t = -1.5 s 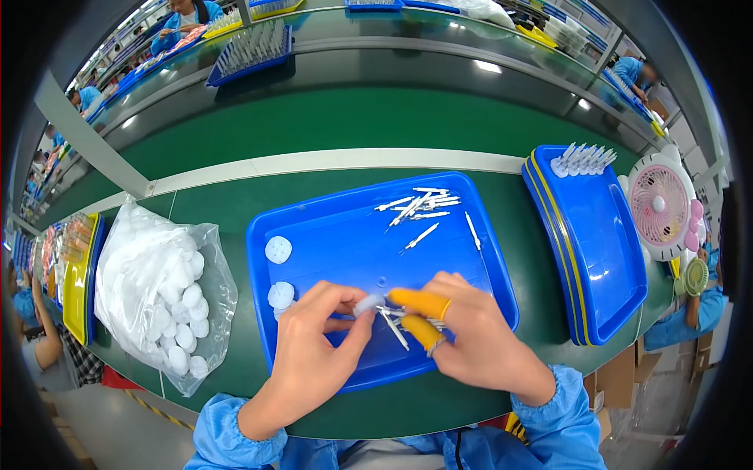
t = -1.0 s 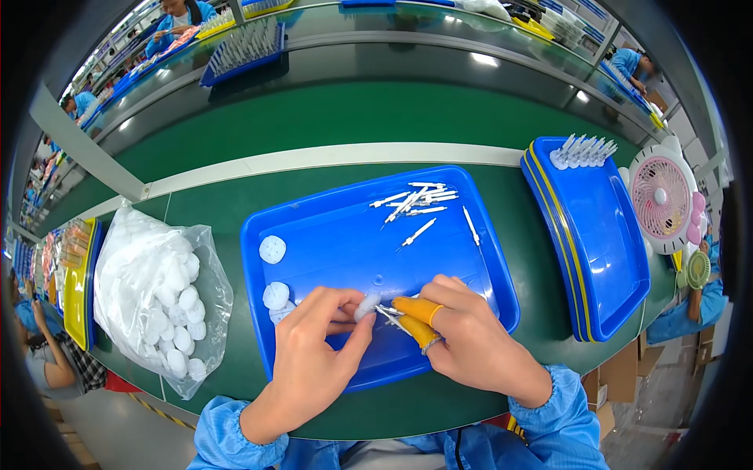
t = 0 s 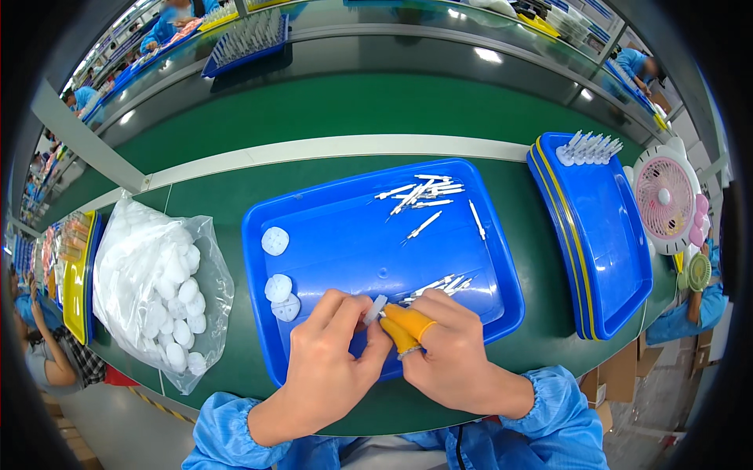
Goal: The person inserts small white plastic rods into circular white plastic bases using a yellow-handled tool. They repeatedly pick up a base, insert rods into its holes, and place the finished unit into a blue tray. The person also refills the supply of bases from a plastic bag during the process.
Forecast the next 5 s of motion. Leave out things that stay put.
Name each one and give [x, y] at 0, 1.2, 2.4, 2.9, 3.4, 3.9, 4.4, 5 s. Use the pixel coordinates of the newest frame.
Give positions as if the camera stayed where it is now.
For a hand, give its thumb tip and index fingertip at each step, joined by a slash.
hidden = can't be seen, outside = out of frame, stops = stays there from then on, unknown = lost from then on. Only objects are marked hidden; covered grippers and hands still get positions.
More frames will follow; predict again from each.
round white plastic base: [375, 309] [367, 298] [358, 294] [360, 295] [370, 300] [368, 298] [371, 301] [376, 295]
thin white plastic rod: [476, 219] [476, 219] [473, 216] [461, 224] [393, 309] [392, 305] [387, 305] hidden
thin white plastic rod: hidden [393, 325] [377, 328] [385, 328] [381, 340] [387, 333] hidden hidden
left hand: [374, 327]/[369, 310] [369, 311]/[364, 296] [357, 302]/[357, 289] [363, 305]/[352, 297] [363, 311]/[365, 300] [365, 310]/[361, 297] [372, 315]/[365, 303] [374, 315]/[365, 288]
right hand: [408, 342]/[386, 315] [433, 327]/[403, 296] [477, 254]/[470, 229] [474, 258]/[457, 234] [423, 333]/[396, 305] [428, 330]/[406, 305] [413, 343]/[396, 316] [413, 334]/[395, 306]

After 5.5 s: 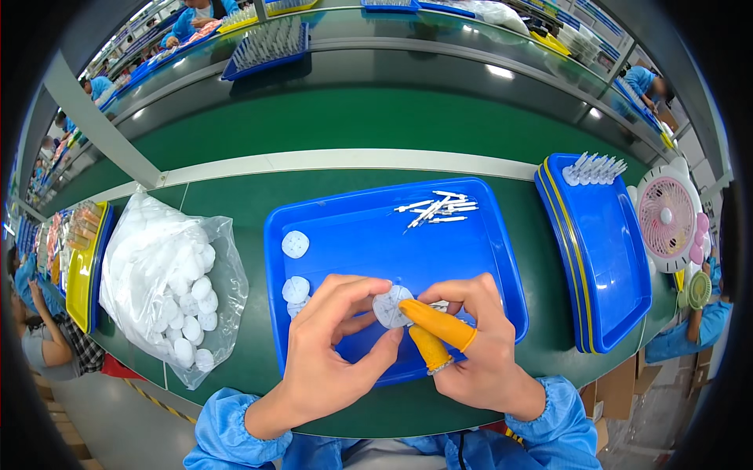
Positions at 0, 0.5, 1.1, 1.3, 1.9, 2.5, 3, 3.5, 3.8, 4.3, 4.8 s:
round white plastic base: [393, 307] [393, 306] [404, 312] [401, 313] [408, 318] [404, 317] [397, 316] [421, 333] [586, 226] [612, 192] [619, 192]
left hand: [396, 332]/[391, 282] [395, 333]/[390, 283] [402, 342]/[394, 285] [396, 342]/[393, 287] [402, 345]/[402, 293] [405, 341]/[400, 286] [403, 341]/[398, 285] [402, 365]/[402, 293] [382, 331]/[375, 289] [374, 317]/[375, 295] [311, 283]/[303, 256]
right hand: [435, 347]/[408, 310] [439, 359]/[410, 323] [446, 346]/[420, 308] [449, 348]/[420, 309] [442, 352]/[411, 321] [449, 354]/[417, 324] [446, 352]/[416, 323] [430, 355]/[425, 323] [590, 221]/[588, 213] [623, 184]/[622, 180] [514, 303]/[514, 293]

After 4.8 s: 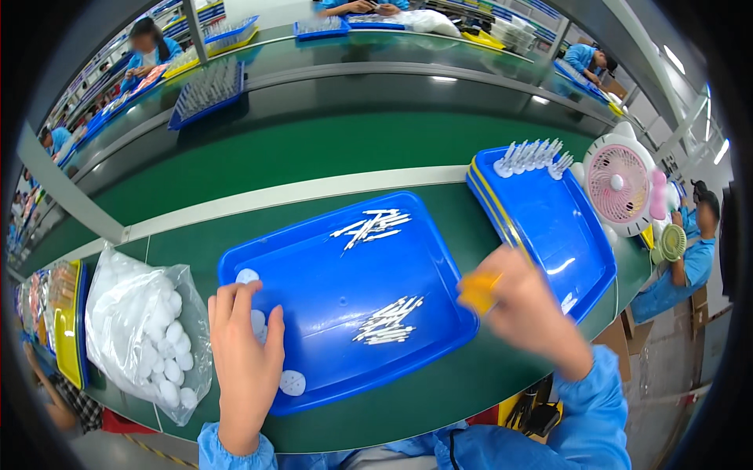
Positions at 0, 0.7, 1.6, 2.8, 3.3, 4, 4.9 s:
round white plastic base: [256, 322] [260, 328] [347, 327] [348, 330] [345, 329] [352, 335] [342, 326]
thin white plastic rod: hidden [391, 339] [372, 339] [369, 336] hidden hidden [370, 351]
left hand: [271, 312]/[259, 288] [264, 324]/[254, 314] [345, 331]/[347, 306] [352, 341]/[343, 330] [347, 342]/[337, 332] [347, 350]/[347, 340] [341, 336]/[339, 322]
right hand: [469, 300]/[467, 291] [406, 349]/[385, 336] [397, 360]/[374, 333] [405, 364]/[379, 335] [405, 362]/[382, 334] [385, 363]/[365, 343] [411, 362]/[389, 342]

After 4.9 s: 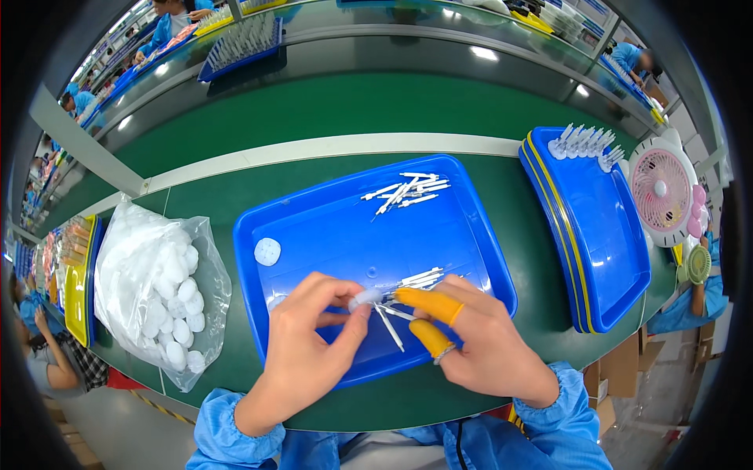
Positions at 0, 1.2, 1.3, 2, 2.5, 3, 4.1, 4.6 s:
round white plastic base: [365, 298] [356, 292] [341, 285] [328, 277] [334, 278] [333, 277] [373, 304] [370, 302]
thin white plastic rod: [391, 328] [383, 317] [370, 312] [356, 303] [361, 305] [361, 306] hidden [390, 334]
thin white plastic rod: [398, 313] [387, 313] [373, 308] [360, 298] [366, 298] [366, 297] hidden hidden
thin white plastic rod: hidden hidden hidden hidden hidden [442, 306] [395, 308] [396, 322]
left hand: [362, 309]/[361, 293] [353, 304]/[350, 291] [341, 298]/[339, 285] [327, 279]/[323, 275] [333, 283]/[329, 276] [334, 283]/[331, 275] [374, 316]/[368, 302] [367, 314]/[362, 303]
right hand: [433, 344]/[413, 321] [432, 321]/[416, 300] [449, 310]/[431, 289] [435, 322]/[432, 314] [457, 330]/[440, 314] [476, 315]/[461, 302] [429, 331]/[404, 305] [433, 339]/[411, 311]

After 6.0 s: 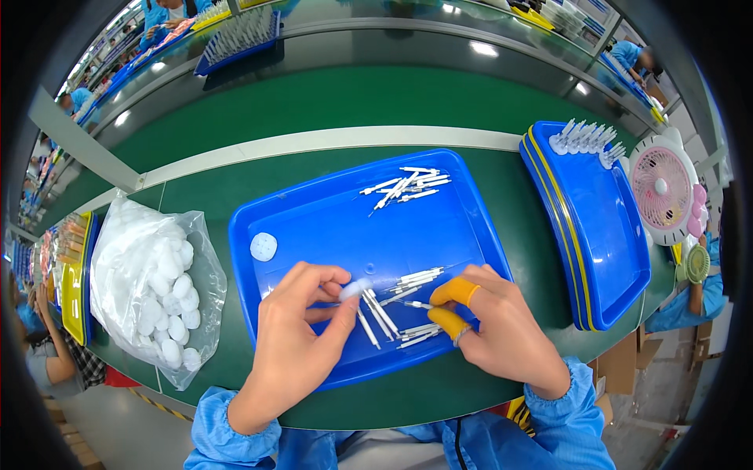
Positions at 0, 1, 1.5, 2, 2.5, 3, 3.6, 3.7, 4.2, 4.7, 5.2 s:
round white plastic base: [354, 289] [373, 302] [373, 294] [366, 301] [365, 301] [371, 306] [380, 311] [382, 311] [377, 308] [386, 316] [383, 313]
thin white plastic rod: [421, 305] [386, 305] hidden hidden hidden hidden hidden hidden hidden hidden hidden
left hand: [353, 299]/[348, 286] [371, 316]/[364, 302] [377, 315]/[366, 281] [374, 327]/[365, 274] [385, 326]/[365, 269] [385, 330]/[367, 272] [382, 336]/[372, 276] [383, 337]/[373, 277] [384, 334]/[371, 274] [392, 341]/[383, 279] [391, 339]/[378, 277]
right hand: [452, 326]/[434, 301] [414, 343]/[397, 318] [413, 337]/[395, 303] [431, 347]/[398, 310] [432, 351]/[401, 312] [431, 354]/[397, 319] [437, 348]/[407, 310] [439, 344]/[410, 307] [438, 349]/[410, 313] [436, 346]/[404, 317] [437, 347]/[405, 317]

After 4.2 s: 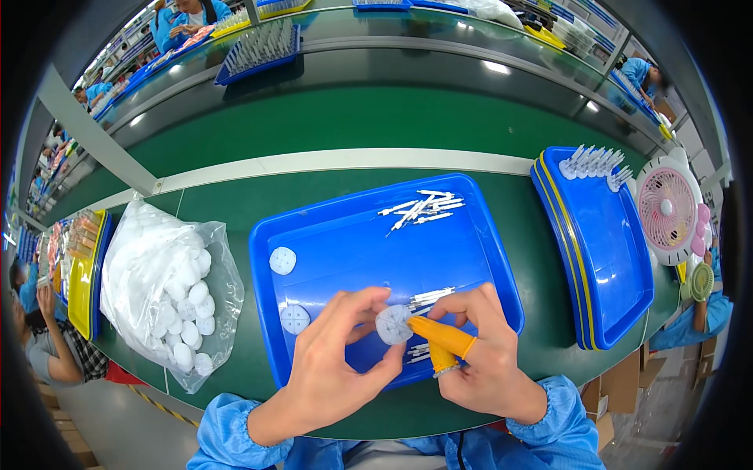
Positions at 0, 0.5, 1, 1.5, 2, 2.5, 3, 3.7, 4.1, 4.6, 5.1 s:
round white plastic base: [395, 324] [404, 331] [400, 329] [400, 327] [500, 303] [607, 189] stops
round white plastic base: [294, 318] [294, 318] [294, 318] [294, 318] [294, 318] [292, 318] [323, 303] [371, 310] [373, 311] [380, 322] [357, 299]
left hand: [395, 349]/[386, 292] [404, 355]/[398, 297] [402, 353]/[393, 294] [401, 354]/[394, 296] [342, 325]/[329, 282] [302, 323]/[284, 310] [323, 306]/[320, 290] [370, 318]/[368, 305] [376, 325]/[367, 313] [381, 335]/[377, 320] [355, 310]/[352, 295]
right hand: [446, 364]/[422, 330] [444, 362]/[416, 333] [445, 362]/[417, 333] [439, 362]/[415, 344] [492, 318]/[498, 294] [615, 185]/[615, 181] [546, 262]/[549, 248] [415, 349]/[395, 323] [427, 350]/[410, 320] [414, 350]/[397, 328] [444, 326]/[429, 309]

